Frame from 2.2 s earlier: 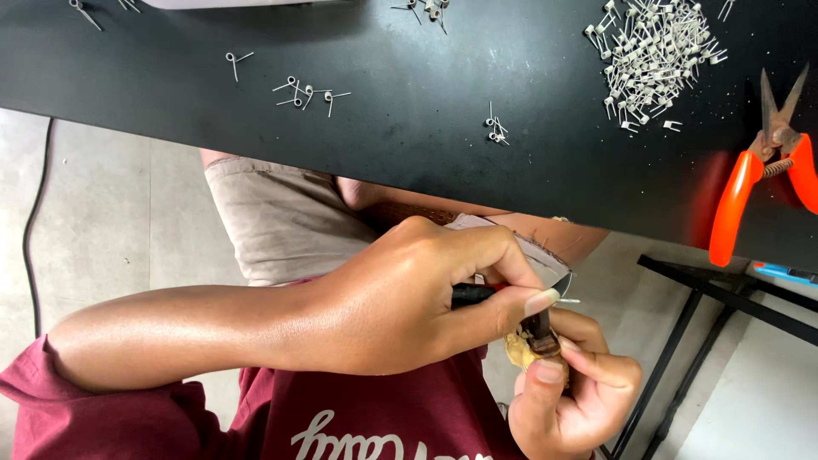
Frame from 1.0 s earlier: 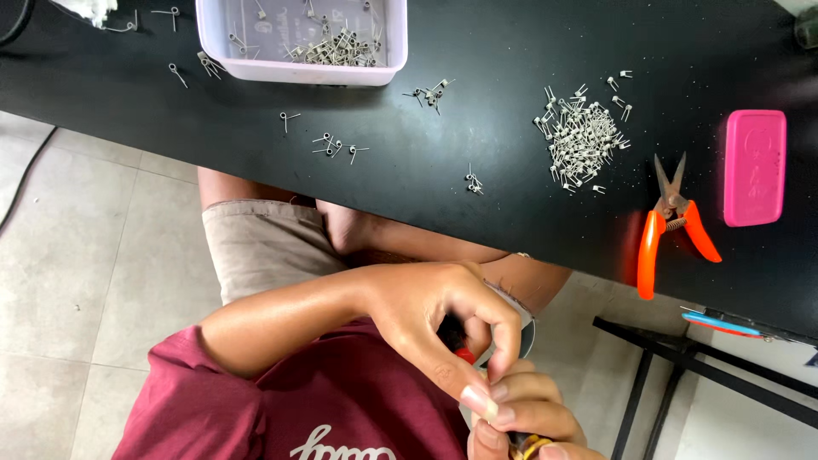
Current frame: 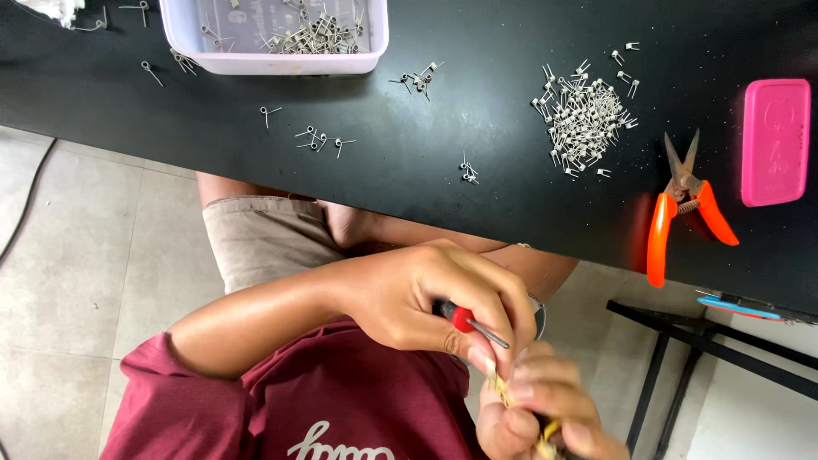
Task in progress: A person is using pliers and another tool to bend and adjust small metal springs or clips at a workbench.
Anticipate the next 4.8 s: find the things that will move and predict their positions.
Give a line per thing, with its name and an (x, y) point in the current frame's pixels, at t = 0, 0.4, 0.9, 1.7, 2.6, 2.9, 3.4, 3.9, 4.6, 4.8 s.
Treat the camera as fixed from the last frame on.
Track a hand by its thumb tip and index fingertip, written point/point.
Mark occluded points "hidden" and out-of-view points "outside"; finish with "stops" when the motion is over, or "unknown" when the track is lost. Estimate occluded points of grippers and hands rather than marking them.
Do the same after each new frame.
red and black screwdriver: (461, 318) (469, 336) (468, 322) (455, 320) (479, 314) (487, 287) (560, 254) (552, 241) (551, 243) (556, 228)
yellow-handled pliers: (539, 432) (543, 424) (541, 395) (535, 383) (491, 326) stops
orange-handled snips: (684, 201) (684, 201) (684, 201) (684, 201) (684, 201) (691, 194) (598, 297) (572, 298) (578, 302) (587, 296)
small metal coil spring: hidden hidden (503, 363) (499, 368) (542, 341) (563, 319) (597, 284) (631, 249) (630, 251) (629, 243)
left hand: (490, 360)/(508, 369) (492, 371)/(509, 387) (490, 364)/(524, 362) (489, 349)/(504, 351) (532, 339)/(540, 321) (548, 308)/(546, 296) (627, 264)/(632, 259) (615, 240)/(594, 261) (614, 240)/(601, 260) (619, 225)/(599, 258)
right hand: (523, 414)/(556, 427) (511, 407)/(548, 403) (509, 387)/(544, 376) (488, 382)/(534, 363) (689, 250)/(702, 239) (653, 203)/(727, 170) (594, 335)/(633, 284) (566, 339)/(594, 299) (578, 341)/(604, 296) (588, 330)/(613, 283)

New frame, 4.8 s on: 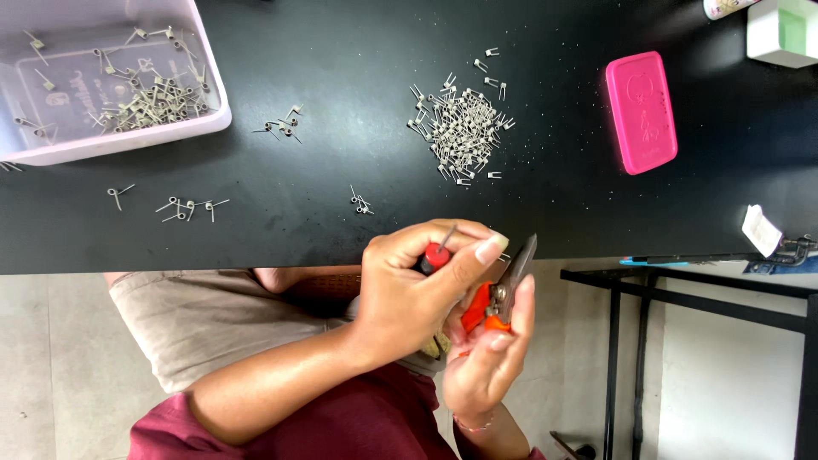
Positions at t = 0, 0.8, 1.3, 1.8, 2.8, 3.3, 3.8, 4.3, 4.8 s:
red and black screwdriver: (437, 256) (321, 242) (292, 295) (296, 288) (367, 328) (388, 345) (385, 345) (395, 359) (398, 358)
orange-handled snips: (500, 302) (561, 186) (554, 193) stops
small metal coil spring: hidden hidden (350, 204) (375, 205) hidden hidden (438, 326) (450, 352) (452, 348)
left hand: (491, 242)/(482, 276) (356, 222)/(361, 180) (309, 289)/(330, 247) (330, 265)/(335, 240) (363, 285)/(393, 292) (383, 306)/(413, 322) (392, 338)/(427, 301) (406, 359)/(422, 348) (405, 354)/(423, 342)
right hand: (505, 335)/(523, 281) (543, 195)/(581, 151) (341, 207)/(351, 197) (379, 209)/(385, 208) unknown

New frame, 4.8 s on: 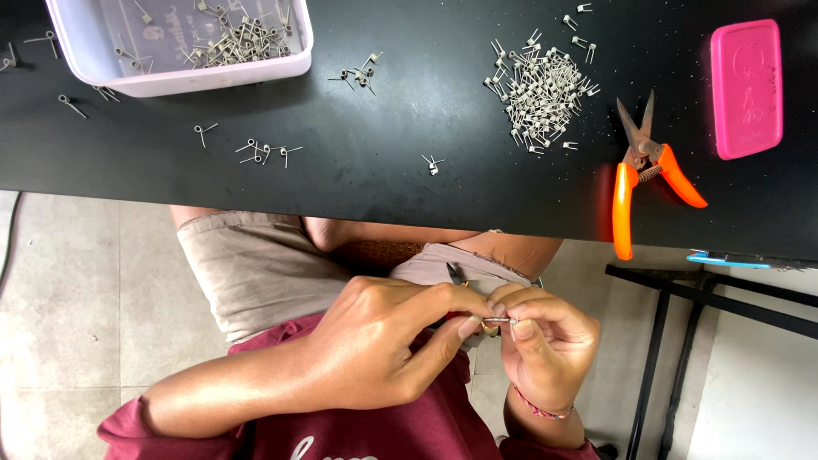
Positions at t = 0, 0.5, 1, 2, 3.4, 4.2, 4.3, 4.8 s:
red and black screwdriver: (460, 322) (457, 323) (454, 279) (458, 308) (455, 349) stops
yellow-handled pliers: (473, 308) (473, 308) (479, 303) (531, 342) (577, 381) stops
small metal coil spring: (513, 321) (499, 322) (478, 277) (489, 310) (503, 363) stops
left hand: (468, 319)/(487, 309) (465, 317)/(482, 306) (468, 275)/(472, 293) (477, 297)/(481, 322) (488, 346)/(494, 368) (489, 345)/(496, 374) stops
right hand: (520, 326)/(513, 316) (510, 325)/(503, 318) (468, 288)/(471, 274) (555, 356)/(556, 320) (519, 369)/(571, 359) (520, 371)/(572, 362) (520, 373)/(572, 364) (522, 379)/(574, 366)

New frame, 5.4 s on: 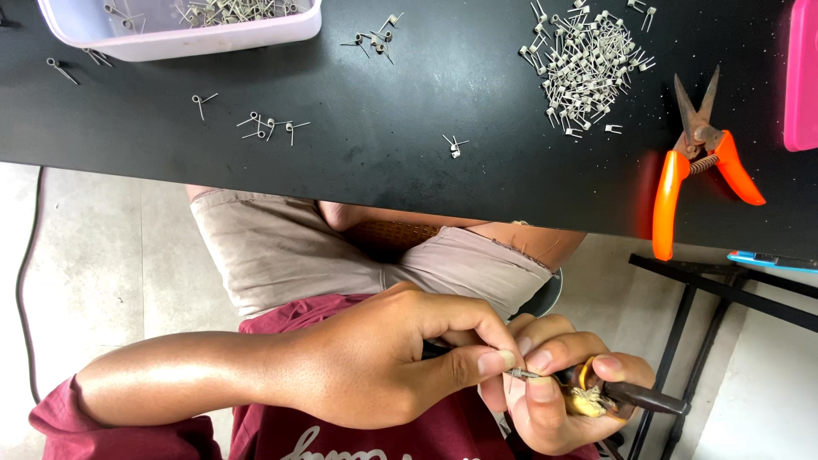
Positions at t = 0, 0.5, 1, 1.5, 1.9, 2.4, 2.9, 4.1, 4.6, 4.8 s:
red and black screwdriver: (467, 358) (469, 344) (478, 368) (477, 375) (476, 384) (475, 394) (478, 399) hidden hidden hidden
yellow-handled pliers: (599, 394) (595, 379) (597, 388) (597, 396) (599, 408) (599, 418) (598, 422) (544, 326) (447, 304) (447, 305)
small metal coil spring: (519, 373) (526, 358) (521, 367) (521, 377) (520, 387) (520, 397) (520, 401) hidden (91, 119) (102, 77)
left hand: (504, 358)/(510, 382) (505, 362)/(519, 350) (490, 373)/(500, 391) (491, 377)/(491, 403) (503, 386)/(468, 414) (503, 402)/(463, 420) (489, 406)/(480, 373) (360, 302)/(389, 284) (46, 135)/(68, 126) (19, 109)/(37, 58)
right hand: (538, 376)/(597, 375) (542, 366)/(597, 354) (548, 379)/(595, 365) (552, 386)/(597, 373) (550, 397)/(595, 387) (544, 411)/(591, 398) (538, 409)/(590, 399) (516, 308)/(543, 298) (445, 309)/(444, 279) (453, 310)/(444, 279)

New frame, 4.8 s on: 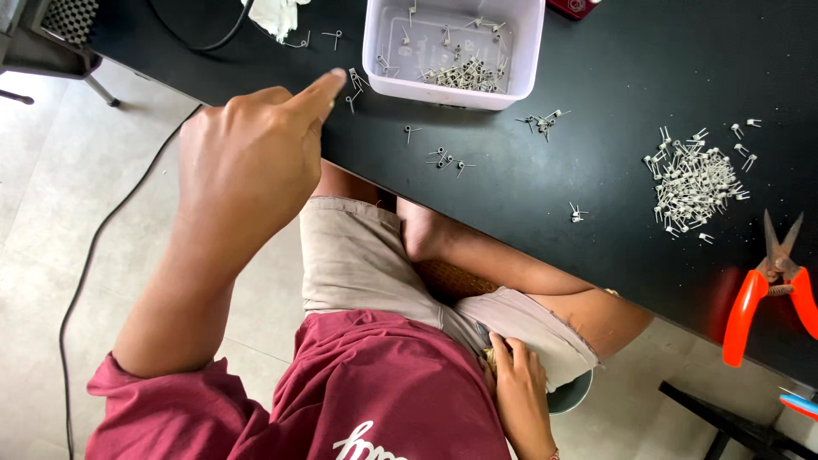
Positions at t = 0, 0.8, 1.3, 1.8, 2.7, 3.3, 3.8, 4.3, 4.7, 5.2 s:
red and black screwdriver: hidden (387, 152) (411, 272) (466, 290) (504, 295) (547, 335) (546, 321) (565, 291) (568, 299) (557, 291)
yellow-handled pliers: (489, 362) (501, 357) (520, 367) (520, 367) (520, 367) (520, 367) (520, 367) (498, 366) (579, 395) (589, 367)
small metal coil spring: (408, 130) (397, 104) stops
small metal coil spring: (576, 218) (576, 218) (576, 218) (576, 218) (586, 296) (594, 358) (579, 344) (586, 299) (597, 307) (589, 297)
left hand: (312, 107)/(334, 81) (403, 130)/(413, 109) (439, 280)/(442, 265) (487, 303)/(498, 281) (532, 311)/(532, 289) (572, 349)/(576, 342) (582, 341)/(574, 325) (586, 289)/(579, 308) (592, 303)/(582, 310) (583, 295)/(581, 302)
right hand: (493, 369)/(493, 336) (501, 343)/(511, 326) (607, 285)/(604, 277) (591, 228)/(594, 223) (603, 295)/(614, 295) (598, 367)/(588, 356) (589, 354)/(575, 339) (489, 367)/(502, 341) (587, 412)/(582, 373) (593, 379)/(609, 376)

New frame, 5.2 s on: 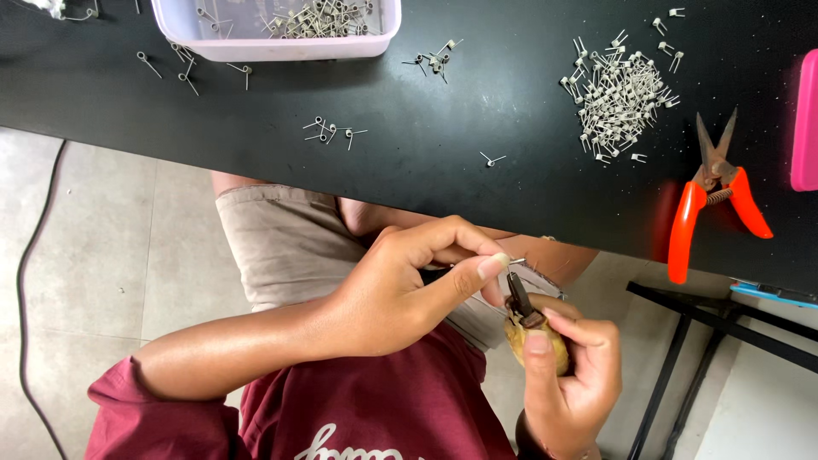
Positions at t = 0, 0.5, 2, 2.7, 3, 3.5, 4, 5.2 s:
red and black screwdriver: (470, 266) (473, 269) (482, 282) (491, 292) (489, 288) (489, 284) (516, 264) (505, 263)
small metal coil spring: (509, 262) (511, 265) (502, 278) (512, 287) (511, 283) (510, 280) (521, 263) (510, 264)
left hand: (496, 267)/(500, 270) (498, 269)/(507, 266) (483, 284)/(507, 275) (495, 290)/(512, 292) (494, 286)/(518, 283) (493, 283)/(516, 287) (489, 255)/(516, 244) (481, 263)/(503, 256)
right hand: (534, 338)/(552, 328) (526, 334)/(545, 330) (522, 343)/(544, 336) (543, 347)/(553, 333) (538, 348)/(549, 337) (528, 348)/(548, 342) (533, 348)/(557, 353) (528, 346)/(556, 353)

